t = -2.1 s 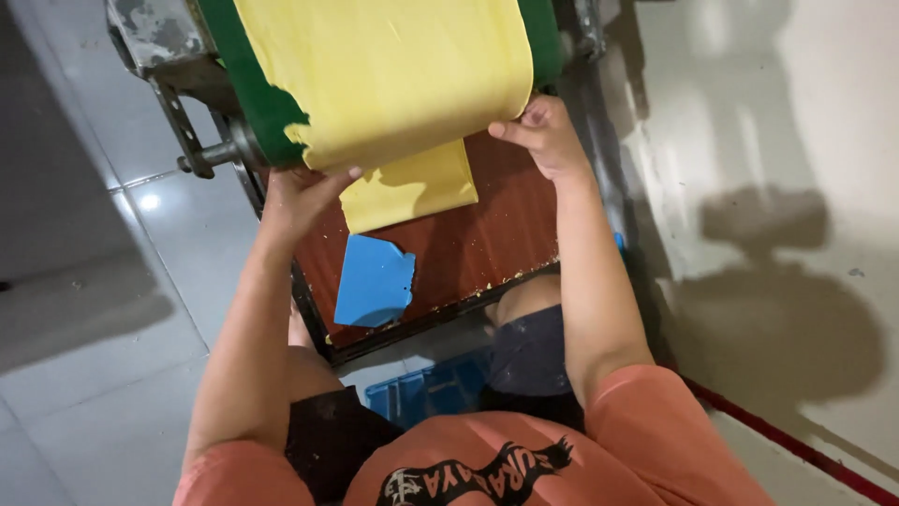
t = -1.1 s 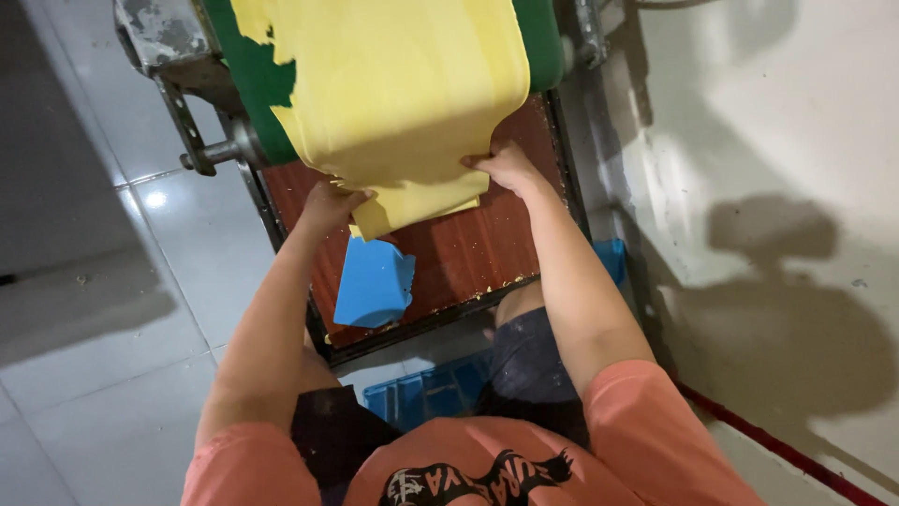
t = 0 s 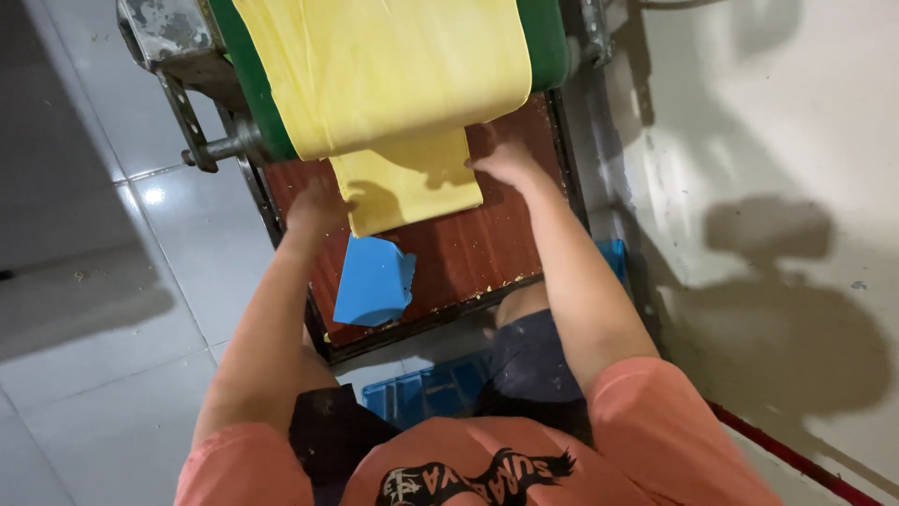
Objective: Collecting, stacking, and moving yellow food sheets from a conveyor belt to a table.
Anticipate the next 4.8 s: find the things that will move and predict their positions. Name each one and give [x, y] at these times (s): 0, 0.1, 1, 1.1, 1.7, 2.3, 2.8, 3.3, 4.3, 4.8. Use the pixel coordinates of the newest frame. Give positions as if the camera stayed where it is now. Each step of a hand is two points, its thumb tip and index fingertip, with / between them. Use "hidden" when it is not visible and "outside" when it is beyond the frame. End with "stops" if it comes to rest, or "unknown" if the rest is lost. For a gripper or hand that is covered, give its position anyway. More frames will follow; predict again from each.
left hand: [359, 204]/[327, 190] [363, 193]/[316, 166] [387, 192]/[361, 174] [379, 194]/[361, 176] [378, 209]/[359, 206] [366, 220]/[350, 211] [359, 176]/[332, 188] [359, 165]/[349, 136] [373, 186]/[367, 174] [370, 213]/[362, 209]
right hand: [457, 165]/[478, 126] [458, 152]/[487, 131] [469, 152]/[472, 129] [466, 156]/[468, 134] [457, 178]/[468, 165] [461, 194]/[468, 177] [455, 171]/[486, 127] [494, 130]/[495, 115] [469, 166]/[471, 146] [461, 183]/[472, 167]

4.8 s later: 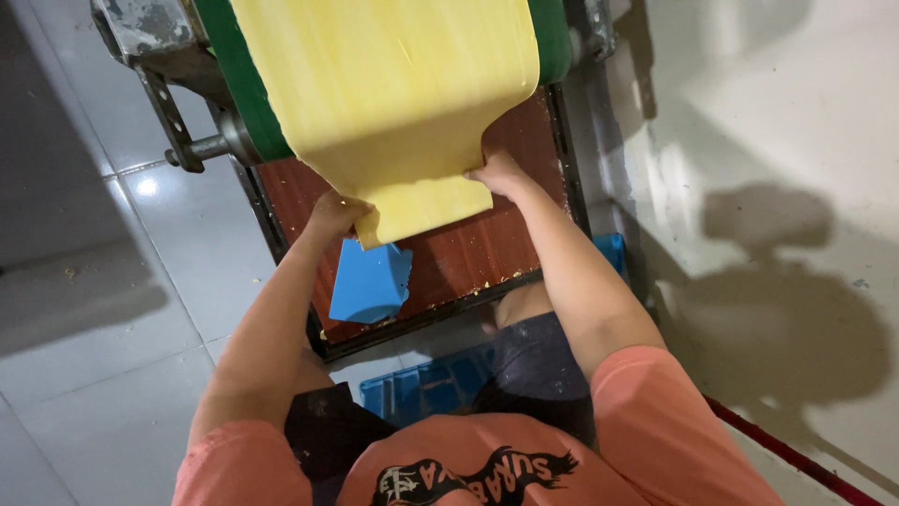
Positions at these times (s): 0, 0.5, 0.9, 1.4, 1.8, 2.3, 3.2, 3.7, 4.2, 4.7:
left hand: [367, 206]/[358, 202] [359, 214]/[341, 204] [362, 178]/[311, 150] [372, 153]/[357, 151] [369, 173]/[361, 163] [376, 195]/[357, 177] [372, 223]/[345, 234] [379, 164]/[330, 145] [369, 152]/[355, 144] [371, 176]/[354, 162]
right hand: [458, 176]/[470, 159] [464, 193]/[475, 170] [464, 172]/[486, 120] [484, 127]/[493, 100] [471, 152]/[476, 120] [462, 171]/[467, 149] [462, 187]/[490, 186] [466, 164]/[483, 124] [488, 127]/[493, 106] [463, 146]/[466, 127]

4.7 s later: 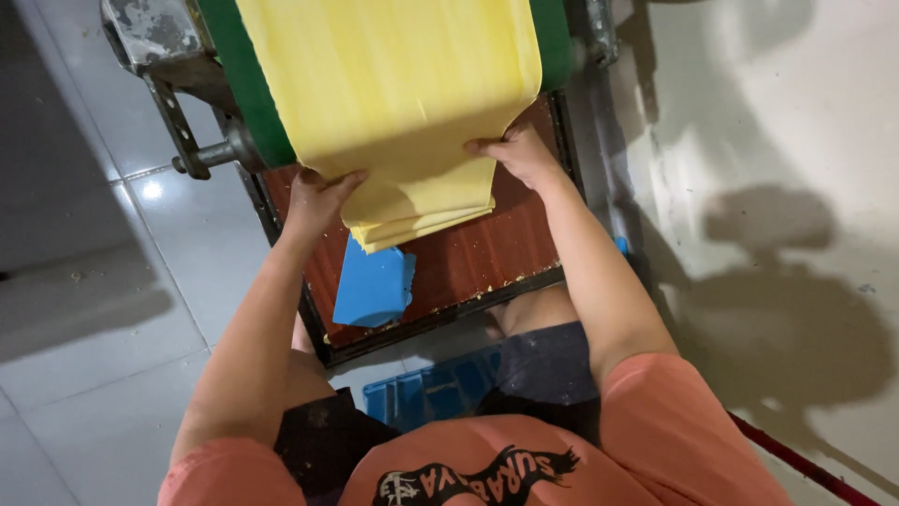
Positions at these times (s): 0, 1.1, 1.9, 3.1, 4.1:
left hand: [373, 179]/[356, 166] [361, 227]/[355, 230] [365, 189]/[311, 145] [377, 193]/[369, 188] [361, 209]/[330, 211]
right hand: [464, 149]/[467, 130] [469, 200]/[481, 183] [483, 124]/[496, 108] [457, 183]/[466, 178] [467, 195]/[491, 170]

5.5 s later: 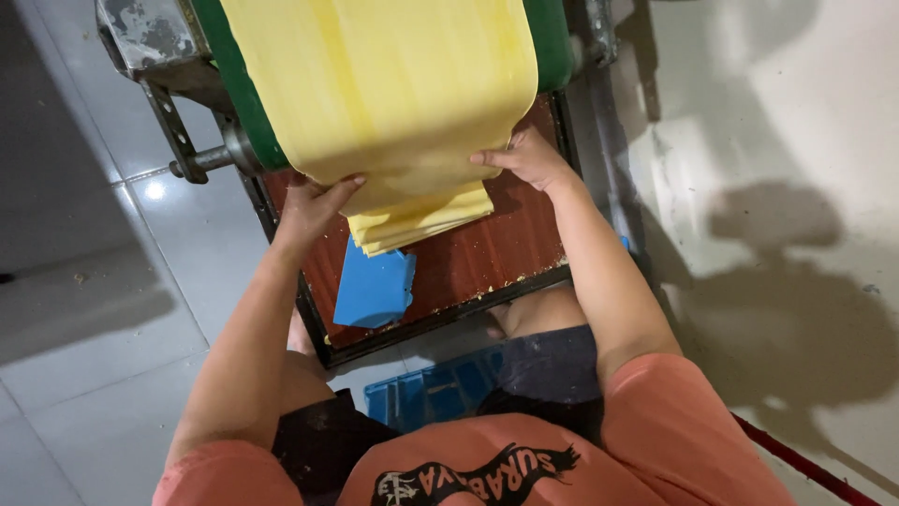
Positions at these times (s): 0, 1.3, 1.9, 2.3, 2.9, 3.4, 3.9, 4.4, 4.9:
yellow dough sheet: [399, 124] [411, 186] [412, 190] [417, 203] [479, 192] [559, 211] [545, 211] stops
blue plastic scraper: [374, 287] [374, 287] [374, 287] [374, 287] [374, 287] [374, 287] [374, 287] [368, 277] [364, 246]
left hand: [362, 187]/[357, 172] [313, 200]/[317, 205] [372, 194]/[350, 211] [380, 192]/[361, 204] [453, 210]/[426, 193] [534, 216]/[505, 197] [389, 243]/[355, 231] [376, 295]/[323, 282] [350, 264]/[342, 256]
right hand: [471, 160]/[471, 137] [501, 159]/[511, 169] [449, 170]/[464, 164] [459, 171]/[469, 165] [509, 207]/[534, 183] [574, 238]/[585, 237] [578, 235]/[641, 229] [518, 227]/[550, 161] [390, 251]/[410, 221]

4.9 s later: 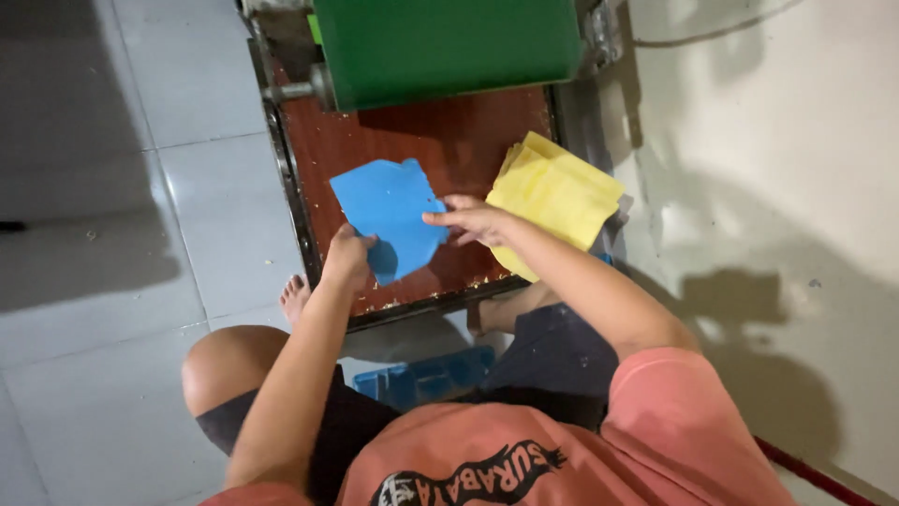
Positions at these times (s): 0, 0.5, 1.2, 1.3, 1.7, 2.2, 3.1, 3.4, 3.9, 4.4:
blue plastic scraper: [391, 218] [381, 218] [371, 218] [382, 222] [409, 165] [372, 187] [354, 286] [348, 270] [349, 275] [338, 279]
left hand: [372, 239]/[364, 233] [304, 222]/[270, 188] [308, 230]/[275, 198] [312, 230]/[278, 198] [305, 227]/[273, 198] [300, 222]/[267, 195] [288, 223]/[253, 200] stops
right hand: [420, 216]/[434, 201] [472, 136]/[476, 131] [396, 232]/[375, 229] [401, 229]/[386, 231] [420, 187]/[418, 182] [396, 203]/[384, 192] [365, 299]/[364, 300] [364, 281]/[362, 281] [361, 287]/[363, 286] [347, 291]/[348, 291]

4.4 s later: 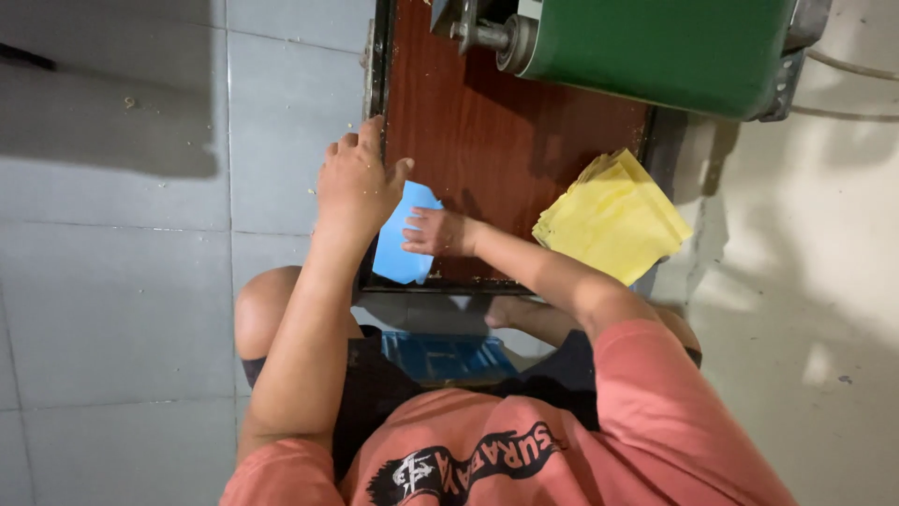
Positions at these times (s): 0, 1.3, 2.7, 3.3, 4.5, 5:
yellow dough sheet: [612, 221] [612, 221] [612, 221] [612, 221] [655, 217] [660, 230]
blue plastic scraper: [407, 232] [478, 158] [454, 238] [601, 253] [666, 217] [739, 223]
left hand: [409, 164]/[378, 125] [380, 191]/[356, 151] [460, 257]/[430, 213] [506, 201]/[499, 185] [628, 251]/[634, 248] [570, 256]/[556, 247]
right hand: [406, 246]/[405, 245] [493, 188]/[488, 183] [451, 256]/[456, 242] [606, 267]/[602, 236] [670, 244]/[673, 235] [732, 246]/[749, 233]

